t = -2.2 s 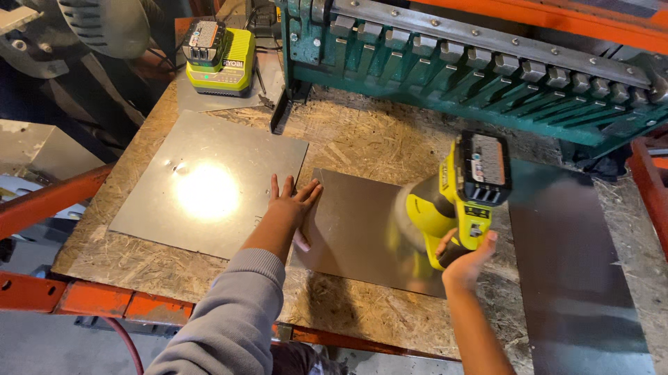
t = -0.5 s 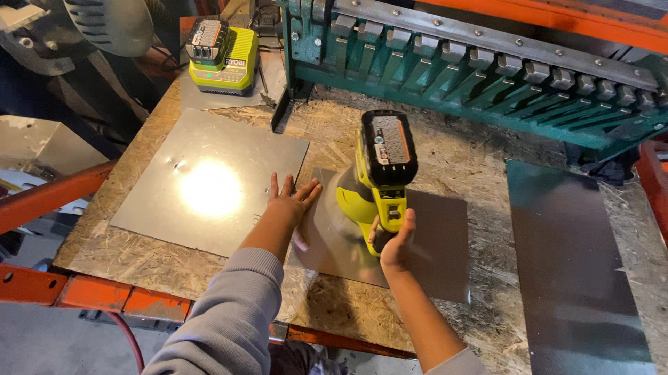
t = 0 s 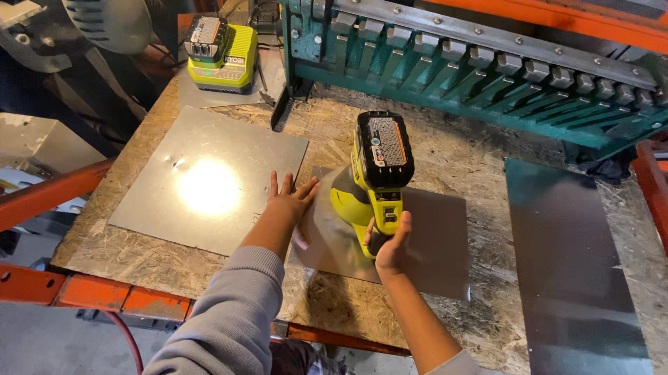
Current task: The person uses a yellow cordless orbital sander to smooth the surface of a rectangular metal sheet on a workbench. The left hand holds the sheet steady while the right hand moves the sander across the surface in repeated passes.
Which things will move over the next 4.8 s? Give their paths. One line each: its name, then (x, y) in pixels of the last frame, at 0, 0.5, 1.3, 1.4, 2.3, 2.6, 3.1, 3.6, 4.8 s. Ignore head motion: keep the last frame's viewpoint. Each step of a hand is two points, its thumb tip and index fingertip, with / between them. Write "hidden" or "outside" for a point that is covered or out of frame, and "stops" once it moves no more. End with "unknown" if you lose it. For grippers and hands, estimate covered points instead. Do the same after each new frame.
yellow cordless orbital sander: (374, 184) (370, 195) (367, 207) (363, 207) (368, 218) (378, 227) (358, 228) (379, 231) (439, 243)
left hand: (297, 224)/(322, 188) (295, 216)/(323, 186) (302, 248)/(320, 185) (303, 251)/(320, 186) (305, 253)/(320, 184) stops
right hand: (413, 212)/(369, 232) (410, 227)/(365, 245) (412, 245)/(365, 263) (411, 248)/(361, 262) (408, 258)/(370, 271) (416, 270)/(379, 280) (402, 271)/(364, 289) (422, 275)/(380, 288) (480, 291)/(429, 296)

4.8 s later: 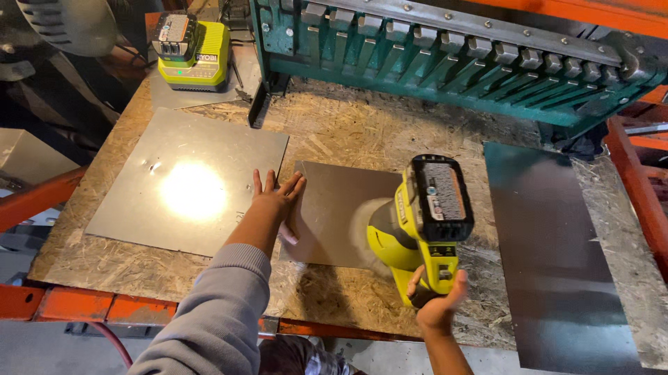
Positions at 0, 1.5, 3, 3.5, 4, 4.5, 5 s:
yellow cordless orbital sander: (421, 229) (456, 205) (368, 172) (356, 164) (367, 172) (405, 179) (457, 193)
right hand: (462, 272)/(415, 281) (494, 241)/(455, 243) (406, 199)/(367, 215) (394, 188)/(353, 210) (406, 199)/(364, 217) (445, 209)/(401, 222) (495, 225)/(449, 226)

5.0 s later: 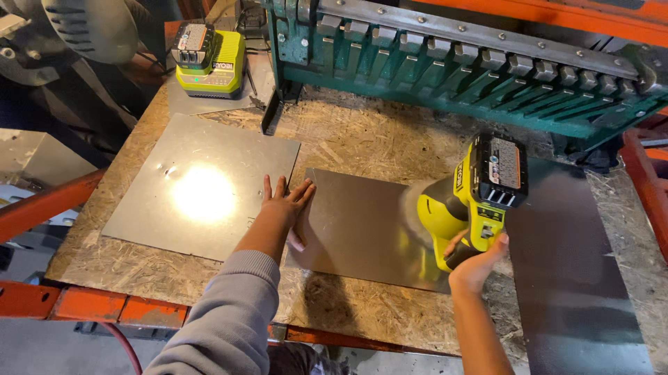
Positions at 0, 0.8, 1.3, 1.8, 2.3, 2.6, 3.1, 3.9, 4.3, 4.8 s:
yellow cordless orbital sander: (470, 203) (437, 209) (385, 205) (349, 212) (366, 216) (402, 216) (441, 220) (487, 242) (458, 244) (426, 241)
right hand: (508, 237)/(461, 237) (474, 250)/(432, 251) (418, 244)/(381, 254) (390, 255)/(354, 258) (405, 255)/(370, 270) (437, 255)/(396, 265) (479, 261)/(438, 262) (525, 290)/(479, 282) (496, 292)/(453, 286) (460, 290)/(417, 292)

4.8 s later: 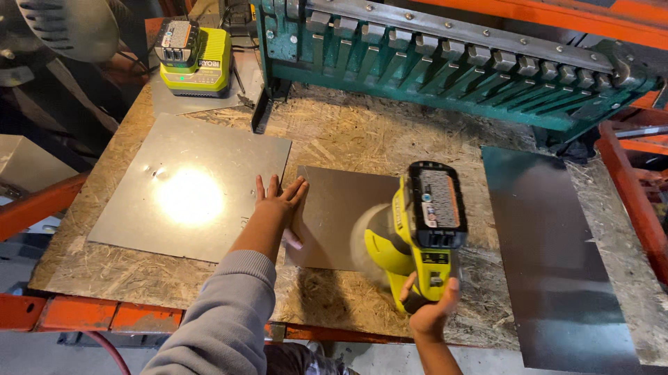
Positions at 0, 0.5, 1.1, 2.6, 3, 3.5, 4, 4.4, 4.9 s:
yellow cordless orbital sander: (420, 235) (381, 229) (359, 190) (458, 191) (453, 191) (411, 182) (370, 175) (359, 178) (405, 184)
left hand: (300, 253)/(307, 183) (298, 253)/(306, 184) (294, 255)/(305, 185) (298, 253)/(305, 182) (296, 253)/(303, 183) (293, 252)/(304, 182) (289, 240)/(304, 183) (297, 251)/(305, 183) (298, 251)/(306, 182)
right hand: (455, 282)/(413, 286) (420, 271)/(379, 278) (391, 222)/(356, 236) (492, 219)/(452, 234) (485, 224)/(448, 229) (440, 213)/(406, 220) (402, 203)/(364, 215) (388, 210)/(357, 220) (437, 217)/(400, 226)

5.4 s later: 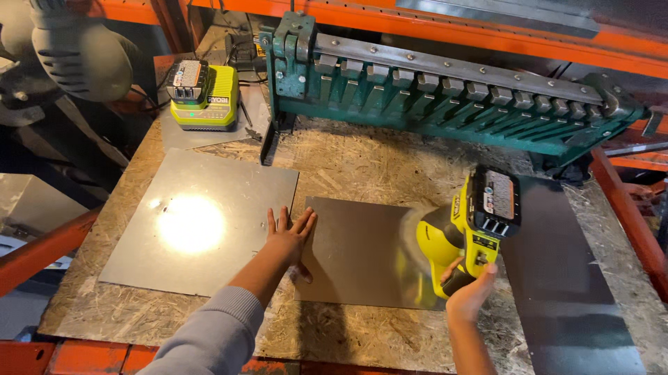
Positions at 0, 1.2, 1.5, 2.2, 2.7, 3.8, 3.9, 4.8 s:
yellow cordless orbital sander: (468, 230) (353, 223) (358, 232) (360, 230) (355, 223) (396, 228) (406, 231) (466, 237)
right hand: (494, 267)/(458, 267) (363, 260)/(364, 264) (361, 273)/(365, 287) (362, 271)/(365, 287) (358, 262)/(360, 272) (394, 266)/(395, 277) (403, 267)/(405, 282) (457, 272)/(456, 282)

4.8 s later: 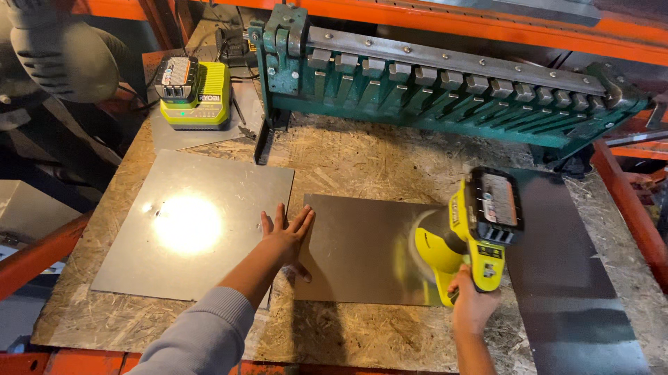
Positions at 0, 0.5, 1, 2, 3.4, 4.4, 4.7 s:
yellow cordless orbital sander: (467, 234) (489, 246) (445, 233) (393, 215) (361, 196) (400, 203) (414, 210)
right hand: (457, 271)/(457, 280) (477, 283)/(477, 296) (435, 270)/(435, 273) (385, 252)/(387, 261) (359, 226)/(364, 239) (395, 234)/(399, 240) (405, 241)/(409, 242)

